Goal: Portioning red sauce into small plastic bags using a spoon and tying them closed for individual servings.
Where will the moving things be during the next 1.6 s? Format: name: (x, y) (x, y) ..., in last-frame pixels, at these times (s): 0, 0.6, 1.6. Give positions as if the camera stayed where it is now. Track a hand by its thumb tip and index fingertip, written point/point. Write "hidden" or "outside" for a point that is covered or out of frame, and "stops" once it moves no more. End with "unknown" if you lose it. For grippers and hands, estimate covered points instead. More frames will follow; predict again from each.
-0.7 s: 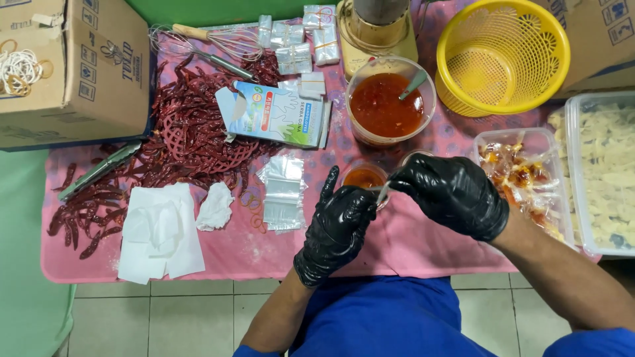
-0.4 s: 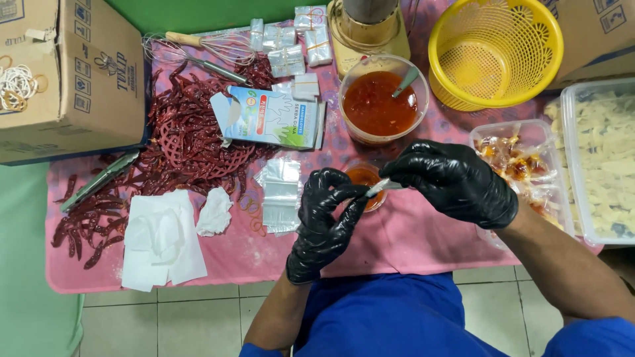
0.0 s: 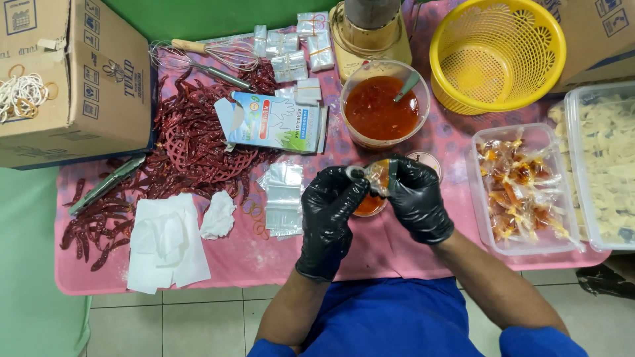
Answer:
small plastic bag of red sauce: (377, 177) (370, 182) (366, 202)
left hand: (366, 177)/(356, 171) (371, 180)/(364, 176) (370, 200)/(366, 199)
right hand: (379, 166)/(373, 167) (375, 177)/(377, 177) (377, 205)/(376, 203)

